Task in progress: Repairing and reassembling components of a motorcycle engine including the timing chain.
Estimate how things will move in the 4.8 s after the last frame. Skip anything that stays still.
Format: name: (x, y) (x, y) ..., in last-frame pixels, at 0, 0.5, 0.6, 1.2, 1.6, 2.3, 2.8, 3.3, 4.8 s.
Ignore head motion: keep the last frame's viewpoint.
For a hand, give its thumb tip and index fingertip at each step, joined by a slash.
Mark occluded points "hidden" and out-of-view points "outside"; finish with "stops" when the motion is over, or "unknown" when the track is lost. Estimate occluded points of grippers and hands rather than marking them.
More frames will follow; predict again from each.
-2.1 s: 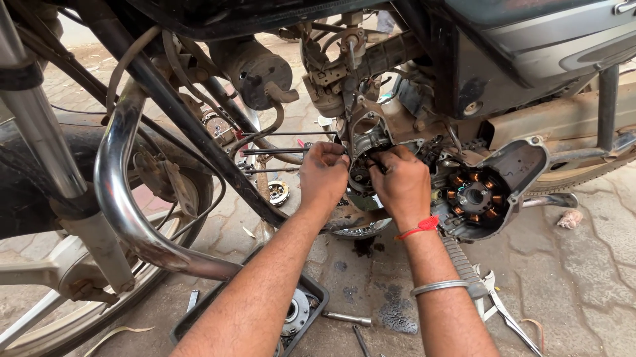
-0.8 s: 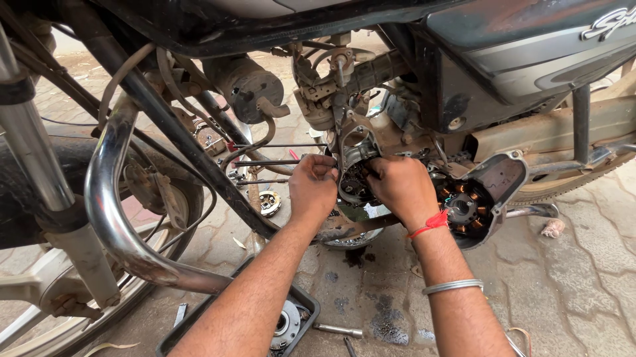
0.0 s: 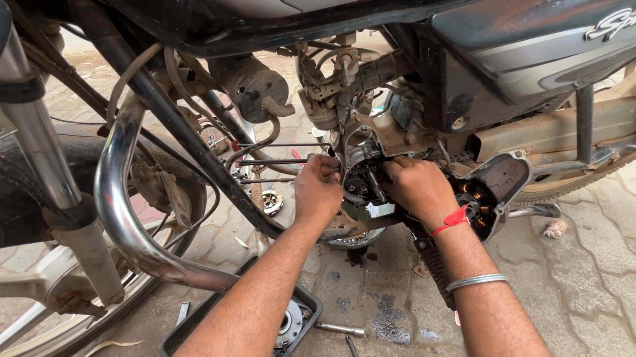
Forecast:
dark metal timing chain: (362, 166) (370, 166) (371, 166) (377, 166) (381, 164) (384, 165) (395, 164) (437, 173) (332, 218)
left hand: (335, 177)/(336, 167) (330, 189)/(332, 174) (330, 187)/(331, 172) (332, 214)/(324, 188) (331, 203)/(323, 196) (316, 171)/(313, 163) (326, 167)/(322, 160) (332, 170)/(334, 169) (332, 187)/(337, 181)
right hand: (385, 182)/(386, 168) (394, 168)/(408, 161) (394, 164)/(409, 164) (409, 160)/(422, 164) (410, 160)/(424, 162) (420, 157)/(431, 160) (447, 154)/(460, 156) (485, 149)/(499, 154) (365, 234)/(355, 220)

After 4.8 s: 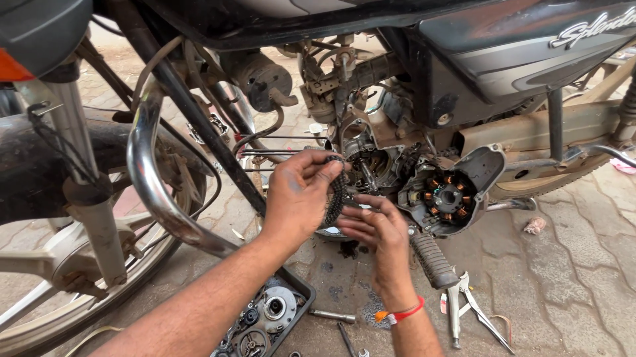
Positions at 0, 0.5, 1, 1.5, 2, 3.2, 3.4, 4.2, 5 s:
dark metal timing chain: (335, 193) (351, 230) hidden hidden hidden (271, 285) stops
engine side cover with copper stator coils: (452, 193) (452, 193) (452, 193) (452, 193) (452, 193) (452, 193) (452, 193) (469, 197) (434, 196)
left hand: (336, 167)/(340, 162) (348, 204)/(344, 192) (348, 197)/(340, 192) (337, 195)/(331, 195) (351, 180)/(342, 186) (184, 143)/(76, 149) (174, 127)/(142, 163) (165, 127)/(158, 163) (169, 129)/(153, 169)
right hand: (363, 212)/(354, 201) (366, 216)/(355, 212) (304, 280)/(296, 286) (321, 275)/(311, 284) (318, 264)/(322, 257) (438, 295)/(445, 282) (432, 290)/(438, 279) (499, 187)/(492, 187) (466, 195)/(454, 203)

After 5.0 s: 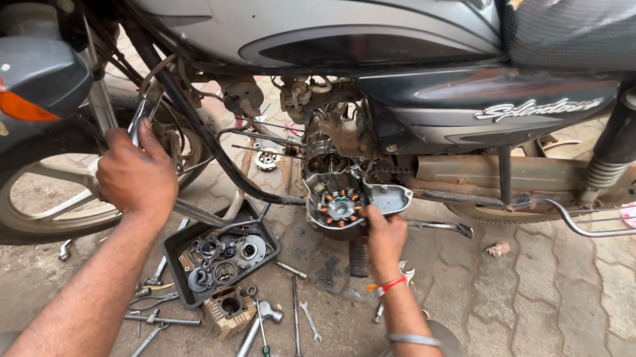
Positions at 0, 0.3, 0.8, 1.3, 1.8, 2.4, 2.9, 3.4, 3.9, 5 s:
engine side cover with copper stator coils: (350, 203) (367, 207) (361, 206) (348, 195) (325, 172) (339, 181) stops
left hand: (146, 124)/(135, 147) (145, 123)/(136, 145) (145, 122)/(134, 143) (144, 122)/(136, 143) (145, 123)/(136, 141) (146, 123)/(138, 136) (142, 123)/(141, 135) (144, 122)/(145, 132) (169, 131)/(161, 137) (161, 96)/(176, 100)
right hand: (370, 210)/(363, 212) (385, 211)/(385, 217) (361, 206)/(382, 222) (327, 197)/(369, 197) (282, 200)/(308, 172) (310, 225)/(314, 202) (313, 228)/(317, 211) (253, 308)/(241, 300) (271, 323)/(262, 323) (358, 242)/(357, 246)

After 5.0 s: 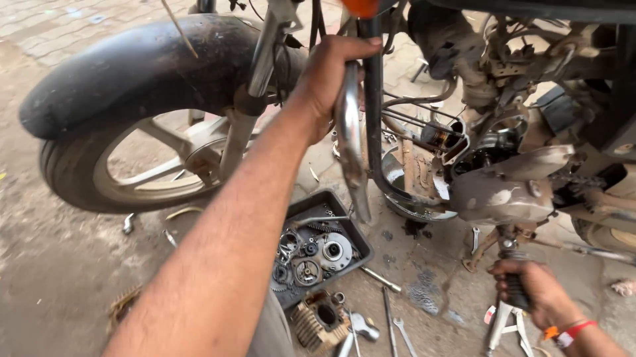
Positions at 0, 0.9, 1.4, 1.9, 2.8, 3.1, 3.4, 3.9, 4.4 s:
left hand: (374, 48)/(374, 59) (289, 118)/(290, 113) (250, 202)/(251, 194) unknown

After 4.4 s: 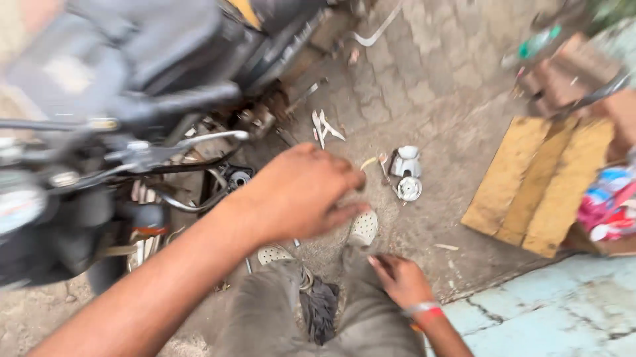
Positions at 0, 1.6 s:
left hand: (362, 207)/(348, 186) outside
right hand: (373, 260)/(377, 256) outside

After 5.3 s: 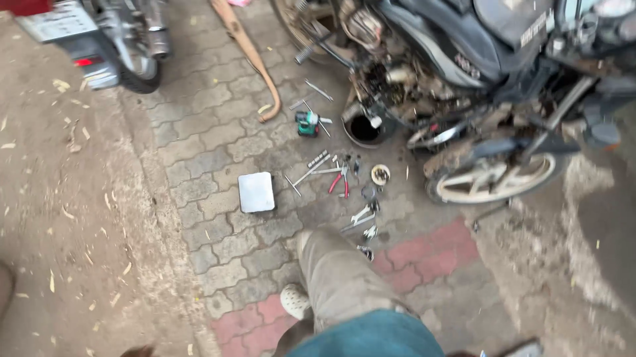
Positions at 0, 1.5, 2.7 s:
left hand: (173, 320)/(186, 322) (350, 70)/(351, 69) (358, 61)/(356, 54)
right hand: (444, 347)/(441, 342) (349, 100)/(363, 103) (391, 73)/(385, 77)

